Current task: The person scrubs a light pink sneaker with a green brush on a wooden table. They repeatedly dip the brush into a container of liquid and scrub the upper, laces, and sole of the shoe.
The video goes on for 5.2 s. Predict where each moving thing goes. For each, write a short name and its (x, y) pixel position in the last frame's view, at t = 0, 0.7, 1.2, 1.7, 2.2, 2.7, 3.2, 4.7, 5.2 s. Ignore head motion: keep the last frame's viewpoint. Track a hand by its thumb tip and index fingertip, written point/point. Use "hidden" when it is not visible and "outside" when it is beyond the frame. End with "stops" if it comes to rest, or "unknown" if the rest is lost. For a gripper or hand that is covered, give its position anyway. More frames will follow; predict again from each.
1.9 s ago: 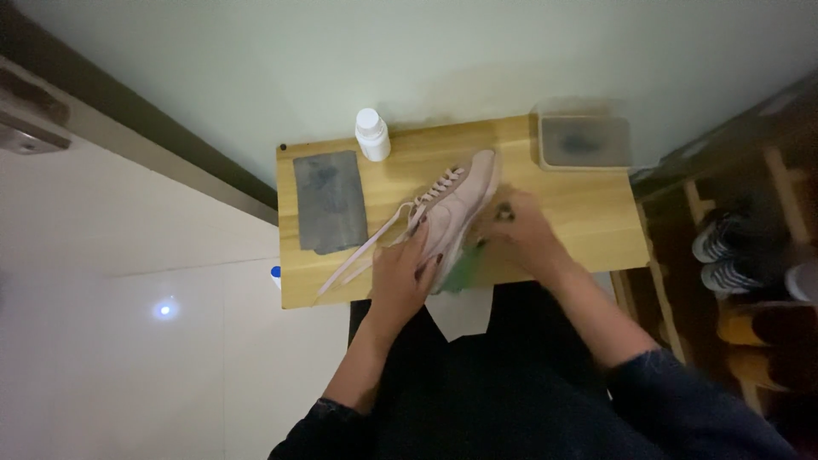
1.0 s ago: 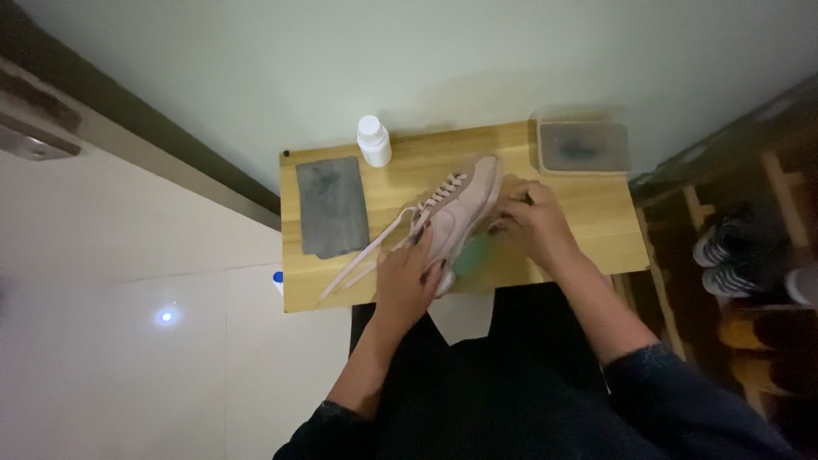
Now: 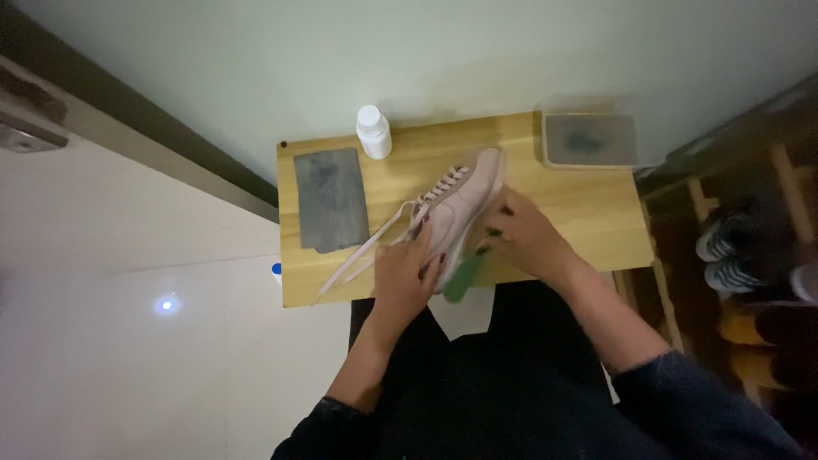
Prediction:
green scrub brush: (470, 267) (488, 227) (477, 254) (476, 255) (486, 245) (486, 230) (471, 257) (520, 182) (505, 193)
left hand: (437, 258)/(430, 223) (441, 252)/(436, 215) (444, 252)/(444, 215) (445, 253)/(439, 215) (447, 253)/(444, 215) (440, 251)/(435, 212) (438, 250)/(431, 211) (430, 255)/(429, 213) (437, 257)/(448, 210)
right hand: (473, 241)/(473, 221) (510, 204)/(516, 191) (488, 232)/(486, 218) (488, 229)/(492, 220) (515, 198)/(519, 194) (515, 204)/(520, 191) (493, 216)/(490, 203) (559, 166)/(568, 155) (535, 169)/(537, 156)

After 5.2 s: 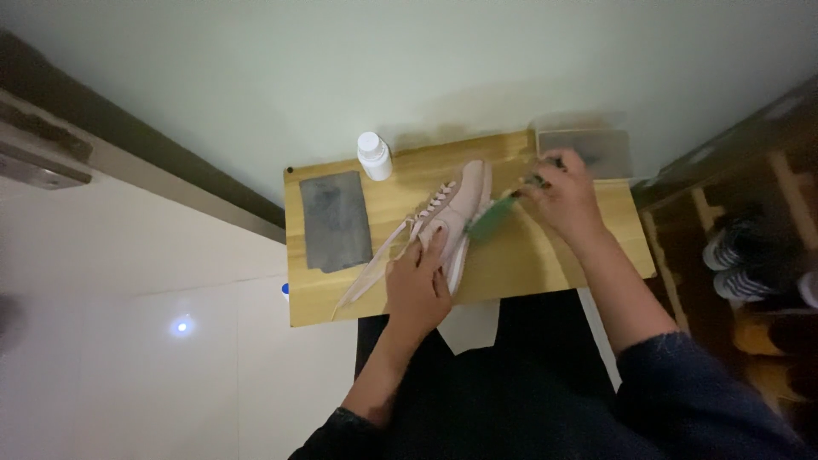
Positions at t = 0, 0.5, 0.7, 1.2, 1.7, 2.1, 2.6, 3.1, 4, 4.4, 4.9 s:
light pink sneaker: (449, 226) (454, 229) (454, 228) (455, 230) (456, 231) (452, 228) (443, 226) (436, 219) stops
green scrub brush: (502, 208) (507, 210) (493, 230) (485, 235) (498, 221) (529, 206) (516, 232) (475, 228) (456, 197) (510, 271) (521, 264)
left hand: (437, 272)/(445, 227) (445, 274)/(456, 231) (446, 275)/(456, 234) (446, 276)/(454, 236) (447, 277)/(458, 239) (441, 275)/(451, 236) (445, 268)/(434, 235) (462, 262)/(444, 239) stops
right hand: (530, 184)/(531, 172) (535, 182)/(540, 172) (519, 203)/(526, 188) (512, 203)/(509, 188) (526, 191)/(527, 172) (559, 194)/(561, 191) (538, 266)/(532, 257) (492, 245)/(490, 239) (482, 210)/(474, 205) (534, 290)/(525, 284) (546, 290)/(538, 284)

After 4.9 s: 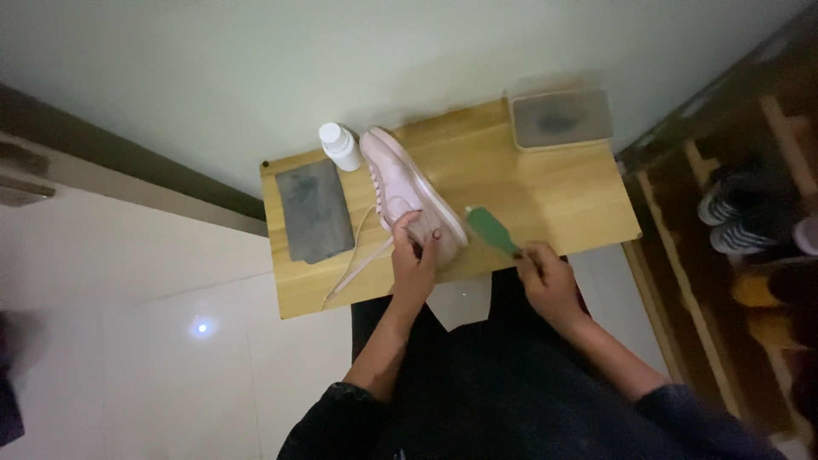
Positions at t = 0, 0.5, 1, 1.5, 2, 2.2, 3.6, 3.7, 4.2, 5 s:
light pink sneaker: (408, 195) (408, 194) (406, 194) (404, 201) (403, 199) (408, 199) (435, 216) (436, 215) (433, 218) (431, 220)
green scrub brush: (498, 236) (495, 224) (486, 218) (480, 225) (483, 220) (477, 248) (601, 127) (620, 117) (616, 106) (609, 113)
left hand: (433, 234)/(416, 215) (432, 233)/(415, 215) (430, 235)/(399, 214) (452, 252)/(382, 221) (444, 252)/(381, 235) (448, 257)/(422, 226) (437, 263)/(426, 238) (438, 266)/(425, 241) (437, 264)/(426, 234) (433, 266)/(424, 241)
right hand: (524, 259)/(517, 254) (521, 245)/(511, 248) (513, 236)/(505, 241) (505, 235)/(500, 235) (509, 229)/(502, 234) (496, 248)/(492, 254) (617, 159)/(615, 149) (640, 139)/(630, 130) (632, 128)/(627, 114) (633, 125)/(625, 120)

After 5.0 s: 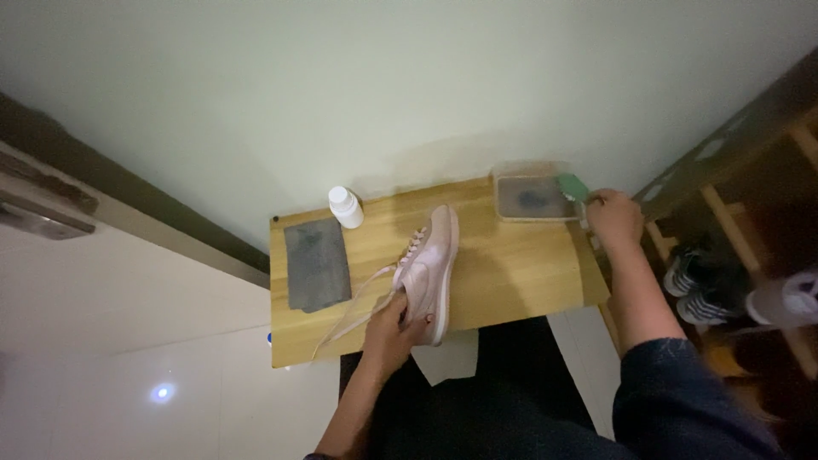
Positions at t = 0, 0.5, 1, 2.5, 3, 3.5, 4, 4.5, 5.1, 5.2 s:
green scrub brush: (579, 192) (544, 202) (541, 198) (541, 198) (541, 198) (547, 200) (553, 197) (545, 200) stops
left hand: (429, 316)/(420, 293) (428, 316)/(422, 288) (429, 314)/(423, 304) (431, 315)/(427, 301) (428, 313)/(411, 319) (430, 315)/(427, 295) (433, 313)/(430, 291) (434, 313)/(413, 322) (433, 314)/(429, 295) (431, 315)/(420, 317)
right hand: (599, 203)/(592, 198) (571, 219)/(570, 205) (560, 216)/(566, 210) (561, 219)/(563, 209) (558, 217)/(559, 208) (566, 224)/(568, 210) (567, 223)/(571, 213) (565, 228)/(569, 224) stops

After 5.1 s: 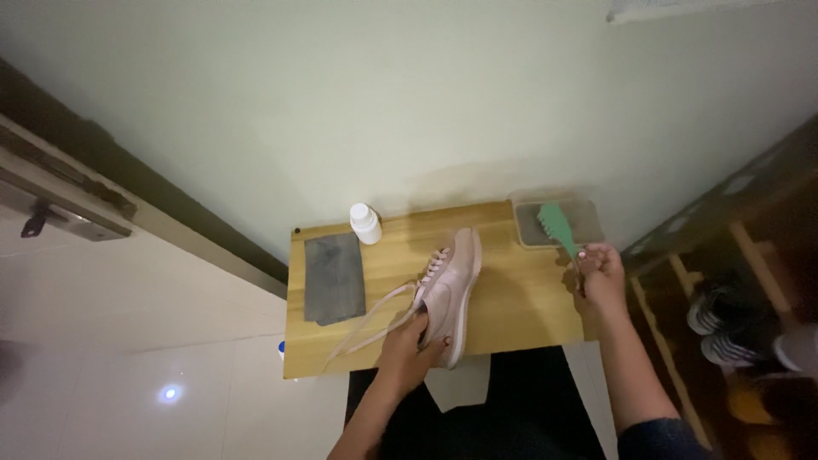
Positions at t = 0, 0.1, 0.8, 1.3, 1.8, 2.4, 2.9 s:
left hand: (447, 338)/(443, 318) (445, 339)/(434, 341) (447, 339)/(438, 335) (447, 338)/(440, 328) (447, 339)/(441, 327) (448, 339)/(438, 338) (447, 337)/(441, 328)
right hand: (586, 256)/(587, 250) (586, 256)/(586, 251) (585, 256)/(589, 248) (581, 262)/(576, 262) (576, 260)/(573, 259) stops

